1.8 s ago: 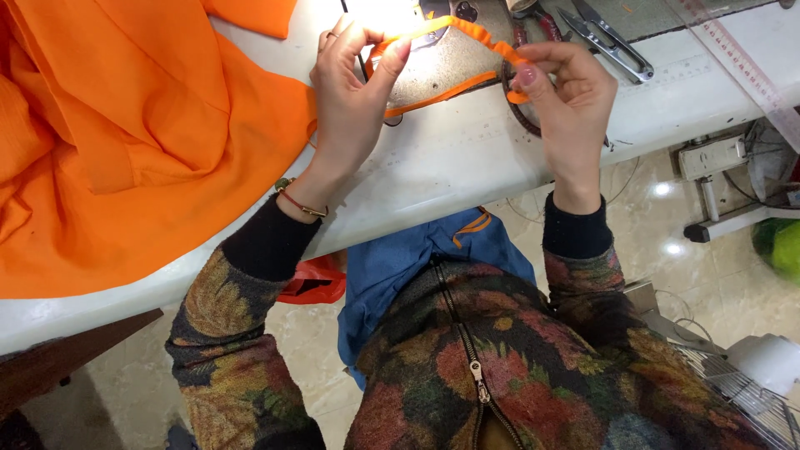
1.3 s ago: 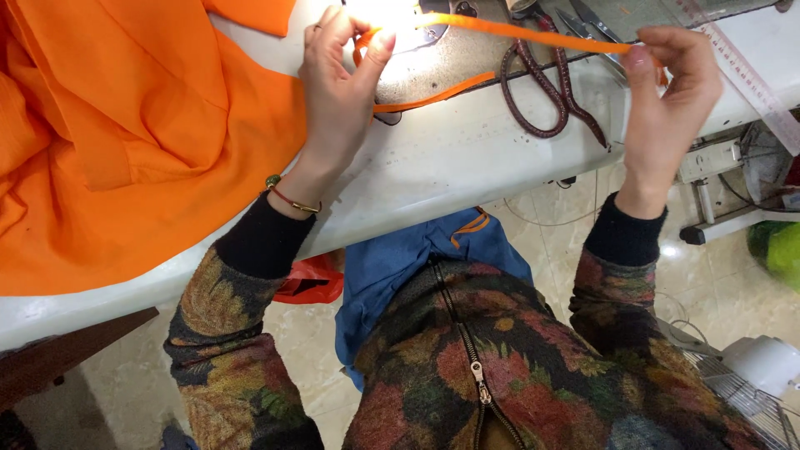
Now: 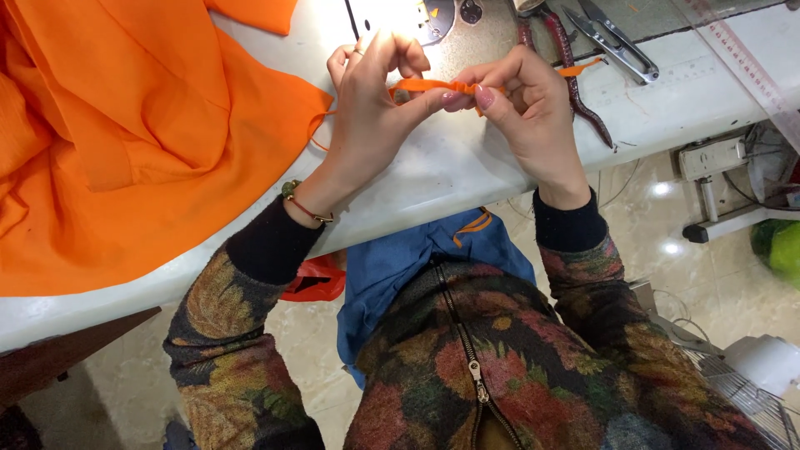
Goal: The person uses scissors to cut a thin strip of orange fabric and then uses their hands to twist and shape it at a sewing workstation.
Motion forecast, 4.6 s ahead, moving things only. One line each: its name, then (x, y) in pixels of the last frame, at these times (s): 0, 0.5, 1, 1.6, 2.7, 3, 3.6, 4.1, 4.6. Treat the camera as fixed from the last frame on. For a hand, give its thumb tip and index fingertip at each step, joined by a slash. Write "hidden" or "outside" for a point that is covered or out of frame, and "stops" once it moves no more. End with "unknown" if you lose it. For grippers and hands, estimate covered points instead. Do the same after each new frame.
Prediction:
thin orange fabric strip: (438, 85) (455, 82) (445, 84) (462, 82) (460, 84) (458, 91) (468, 79) (460, 82) (463, 74)
left hand: (459, 95)/(419, 77) (458, 85)/(445, 98) (460, 88)/(423, 101) (458, 79)/(442, 97) (455, 83)/(431, 103) (463, 97)/(438, 107) (454, 84)/(449, 93) (454, 83)/(443, 96) (448, 76)/(433, 93)
right hand: (477, 88)/(487, 95) (509, 69)/(516, 80) (477, 82)/(485, 88) (502, 71)/(512, 80) (481, 80)/(474, 74) (469, 86)/(473, 96) (508, 69)/(514, 81) (480, 79)/(483, 87) (518, 65)/(513, 31)

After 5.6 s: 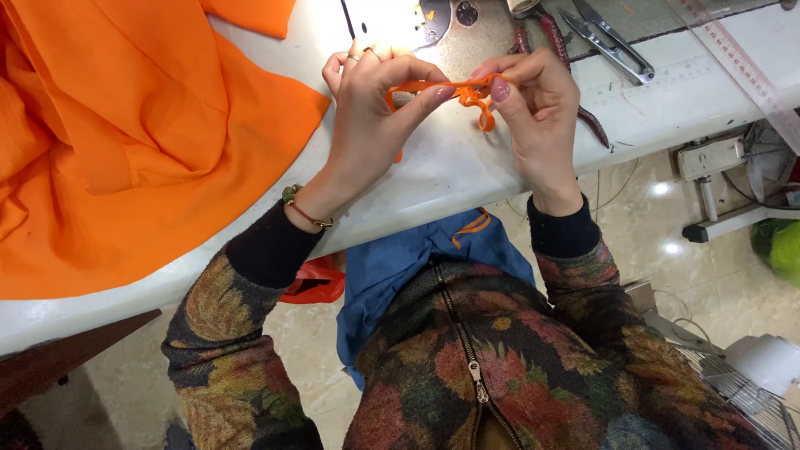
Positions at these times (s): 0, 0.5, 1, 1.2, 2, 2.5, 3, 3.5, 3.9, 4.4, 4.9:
thin orange fabric strip: (462, 87) (449, 89) (461, 82) (461, 85) (463, 49) (461, 69) (464, 74) (457, 90) (447, 97) (458, 93) (475, 78)
left hand: (454, 87)/(445, 94) (456, 92)/(410, 86) (451, 84)/(445, 94) (452, 87)/(442, 98) (406, 49)/(391, 72) (427, 65)/(417, 83) (434, 72)/(420, 87) (458, 96)/(440, 106) (464, 102)/(427, 96) (455, 94)/(445, 104) (444, 81)/(424, 99)
right hand: (495, 80)/(504, 90) (469, 91)/(476, 99) (497, 78)/(503, 89) (483, 84)/(488, 95) (571, 57)/(568, 61) (535, 70)/(532, 33) (508, 68)/(501, 67) (474, 85)/(479, 93) (476, 89)/(489, 95) (479, 88)/(489, 94) (534, 57)/(534, 59)

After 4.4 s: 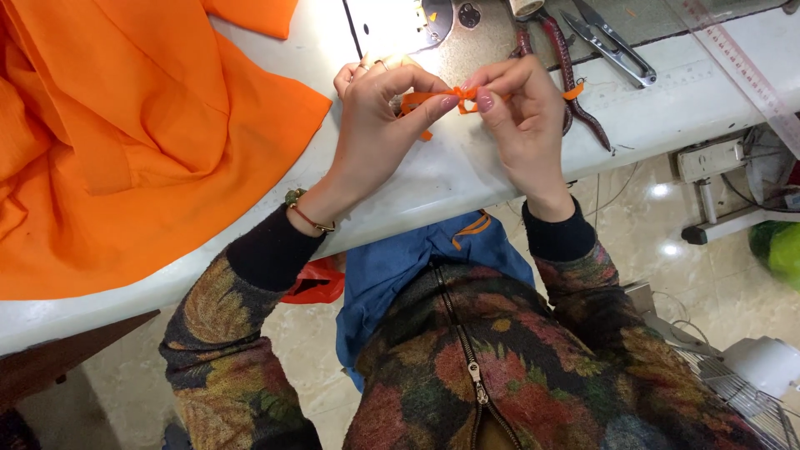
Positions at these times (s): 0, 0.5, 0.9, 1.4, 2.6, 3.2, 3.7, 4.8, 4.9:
thin orange fabric strip: (460, 95) (478, 81) (465, 90) (459, 99) (465, 89) (479, 77) (471, 85) (471, 91) (469, 93)
left hand: (457, 96)/(447, 106) (447, 83)/(426, 101) (456, 94)/(435, 107) (466, 106)/(435, 108) (456, 94)/(446, 101) (445, 83)/(432, 99) (448, 90)/(433, 103) (457, 96)/(450, 103) (458, 99)/(450, 105)
right hand: (482, 90)/(491, 96) (537, 60)/(537, 61) (478, 89)/(481, 91) (485, 90)/(496, 98) (498, 82)/(507, 88) (530, 65)/(529, 61) (506, 74)/(503, 78) (506, 86)/(512, 90) (498, 89)/(503, 92)

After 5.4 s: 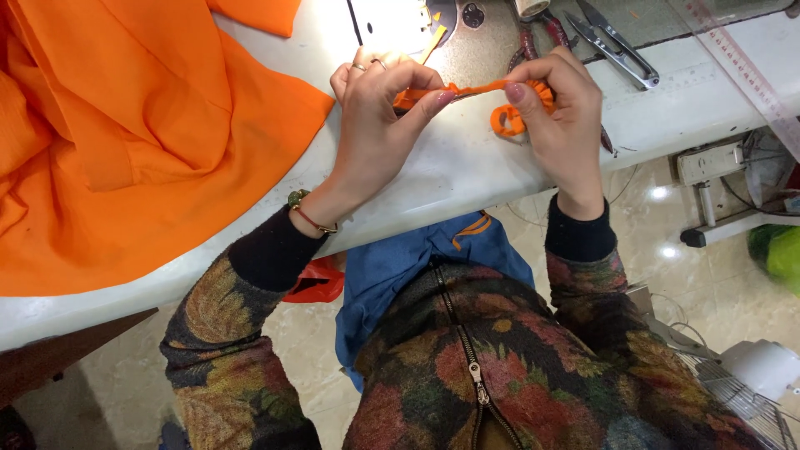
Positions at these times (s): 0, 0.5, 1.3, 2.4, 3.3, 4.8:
thin orange fabric strip: (481, 89) (489, 70) (456, 76) (477, 76) (468, 76) (497, 74)
left hand: (455, 93)/(438, 103) (438, 71)/(421, 92) (442, 75)/(424, 95) (441, 76)/(420, 97) (438, 72)/(420, 90) (438, 66)/(429, 100)
right hand: (508, 79)/(507, 84) (556, 66)/(567, 48) (452, 102)/(456, 66) (500, 100)/(505, 80) (470, 94)/(472, 60) (557, 65)/(569, 72)

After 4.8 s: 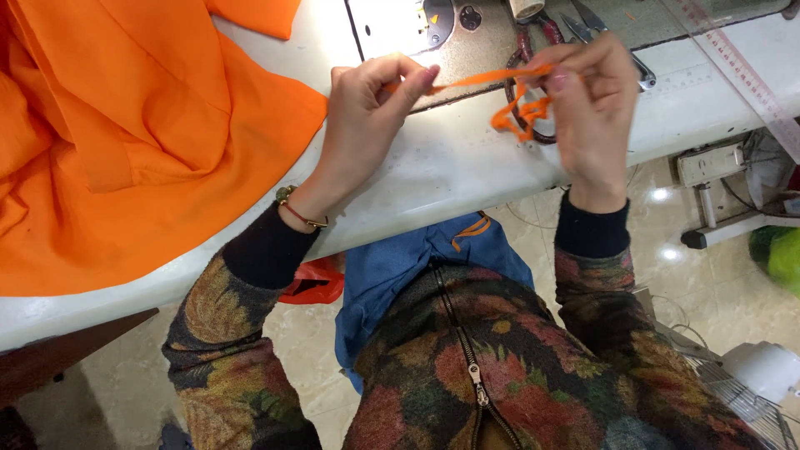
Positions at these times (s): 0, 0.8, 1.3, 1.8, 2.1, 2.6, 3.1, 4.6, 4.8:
thin orange fabric strip: (494, 76) (473, 99) (470, 94) (453, 96) (466, 88) (462, 87) (470, 86) (468, 91) (460, 97)
left hand: (435, 69)/(427, 103) (450, 99)/(475, 95) (457, 98)/(451, 105) (455, 101)/(421, 91) (449, 90)/(443, 99) (445, 87)/(433, 98) (443, 82)/(430, 95) (456, 96)/(444, 102) (459, 102)/(442, 110)
right hand: (554, 68)/(566, 74) (510, 86)/(519, 94) (503, 86)/(511, 95) (478, 95)/(486, 105) (499, 83)/(510, 94) (482, 89)/(487, 95) (482, 94)/(478, 66) (502, 83)/(507, 91) (479, 94)/(486, 102)

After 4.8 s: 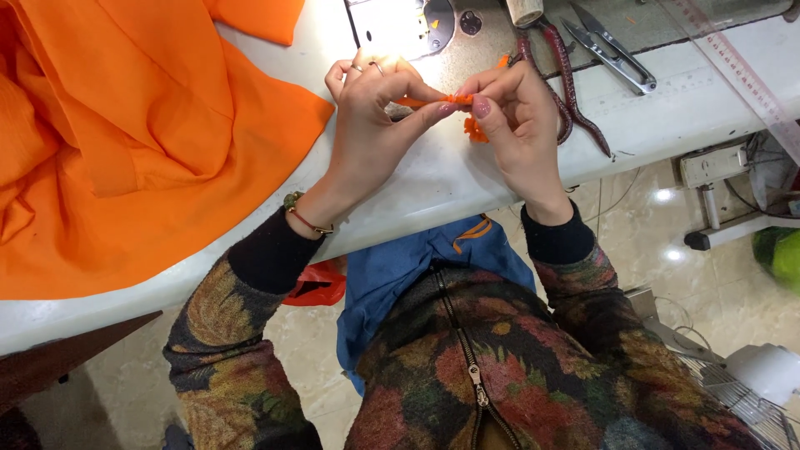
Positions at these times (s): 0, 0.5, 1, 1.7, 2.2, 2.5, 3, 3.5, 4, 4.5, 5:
thin orange fabric strip: (460, 100) (459, 103) (462, 93) (461, 85) (460, 88) (456, 100) (465, 92) (459, 97) (466, 80) (458, 84) (461, 87)
left hand: (458, 105)/(442, 113) (465, 111)/(421, 114) (449, 91)/(442, 99) (442, 81)/(427, 92) (445, 86)/(430, 99) (458, 104)/(434, 111) (452, 94)/(439, 104) (456, 99)/(430, 108) (426, 75)/(419, 90) (427, 76)/(415, 91) (441, 86)/(430, 95)
right hand: (479, 98)/(485, 105) (481, 96)/(490, 104) (499, 88)/(505, 95) (492, 82)/(495, 54) (477, 89)/(476, 94) (472, 100)/(472, 109) (492, 86)/(499, 94) (481, 93)/(490, 101) (496, 84)/(496, 87) (481, 81)/(483, 90) (484, 84)/(481, 92)

